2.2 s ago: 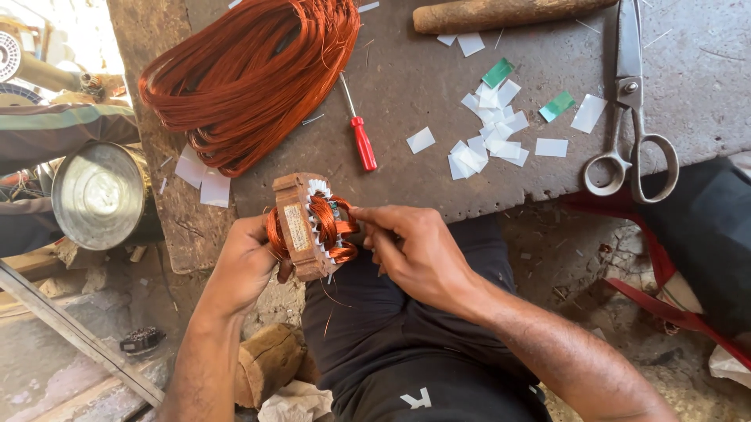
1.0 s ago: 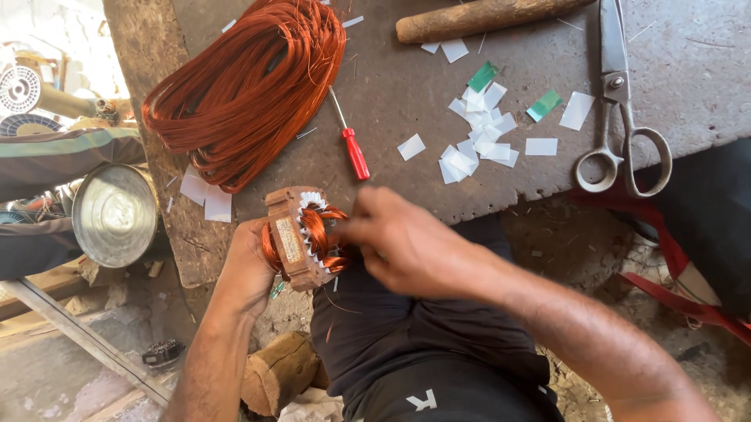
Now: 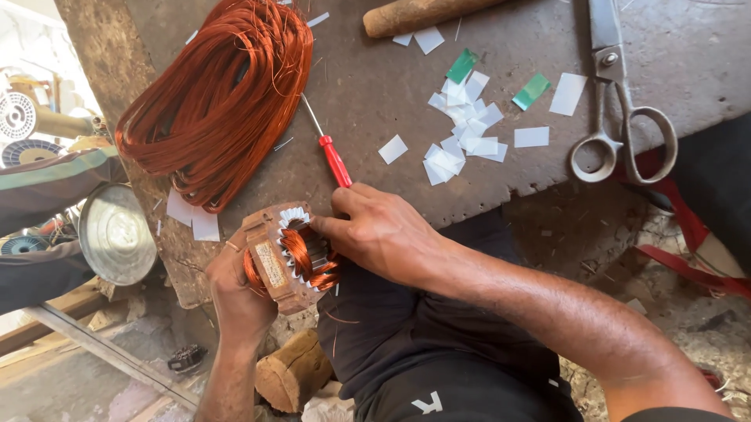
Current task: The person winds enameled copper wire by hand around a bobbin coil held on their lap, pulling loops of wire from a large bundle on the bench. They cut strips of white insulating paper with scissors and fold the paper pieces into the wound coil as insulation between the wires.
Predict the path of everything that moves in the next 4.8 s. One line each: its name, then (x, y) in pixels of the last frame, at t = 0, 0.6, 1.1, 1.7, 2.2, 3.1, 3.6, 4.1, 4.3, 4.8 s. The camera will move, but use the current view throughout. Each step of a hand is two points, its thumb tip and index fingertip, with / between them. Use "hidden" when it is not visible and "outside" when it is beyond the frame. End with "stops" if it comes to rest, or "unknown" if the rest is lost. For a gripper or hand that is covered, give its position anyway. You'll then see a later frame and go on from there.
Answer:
left hand: (286, 253)/(279, 231) (294, 255)/(286, 229) (293, 255)/(279, 237) (256, 233)/(274, 225) (303, 238)/(292, 192) (267, 254)/(275, 240) (280, 265)/(295, 262) (282, 267)/(297, 263) (280, 265)/(296, 257) (280, 258)/(293, 244)
right hand: (335, 244)/(314, 221) (335, 230)/(317, 214) (327, 238)/(320, 214) (330, 239)/(321, 214) (341, 232)/(344, 215) (332, 219)/(324, 214) (341, 218)/(327, 207) (356, 225)/(331, 213) (358, 224)/(331, 211) (358, 257)/(327, 238)

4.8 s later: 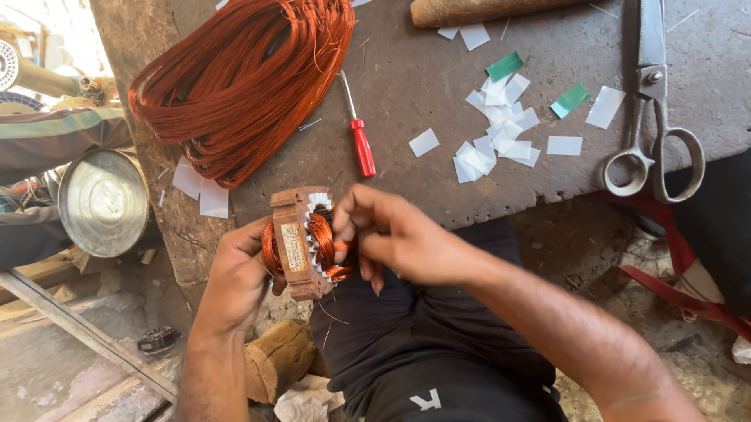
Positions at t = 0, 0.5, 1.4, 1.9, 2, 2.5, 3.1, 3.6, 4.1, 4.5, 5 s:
white insulating paper piece: (466, 171) (466, 171) (466, 171) (466, 171) (466, 171) (466, 171) (466, 171) (466, 171) (466, 171) (466, 169) (416, 317)
left hand: (286, 240)/(300, 227) (303, 232)/(303, 212) (303, 246)/(299, 227) (307, 239)/(303, 208) (306, 240)/(300, 212) (293, 236)/(288, 214) (273, 213)/(286, 206) (323, 220)/(316, 181) (320, 231)/(311, 189) (322, 241)/(298, 183) (395, 337)/(379, 317)
right hand: (369, 247)/(341, 224) (347, 232)/(332, 213) (345, 228)/(335, 204) (345, 221)/(337, 201) (345, 217)/(337, 197) (343, 230)/(342, 197) (343, 228)/(343, 199) (353, 225)/(353, 203) (348, 233)/(352, 218) (447, 219)/(461, 185) (431, 317)/(425, 306)

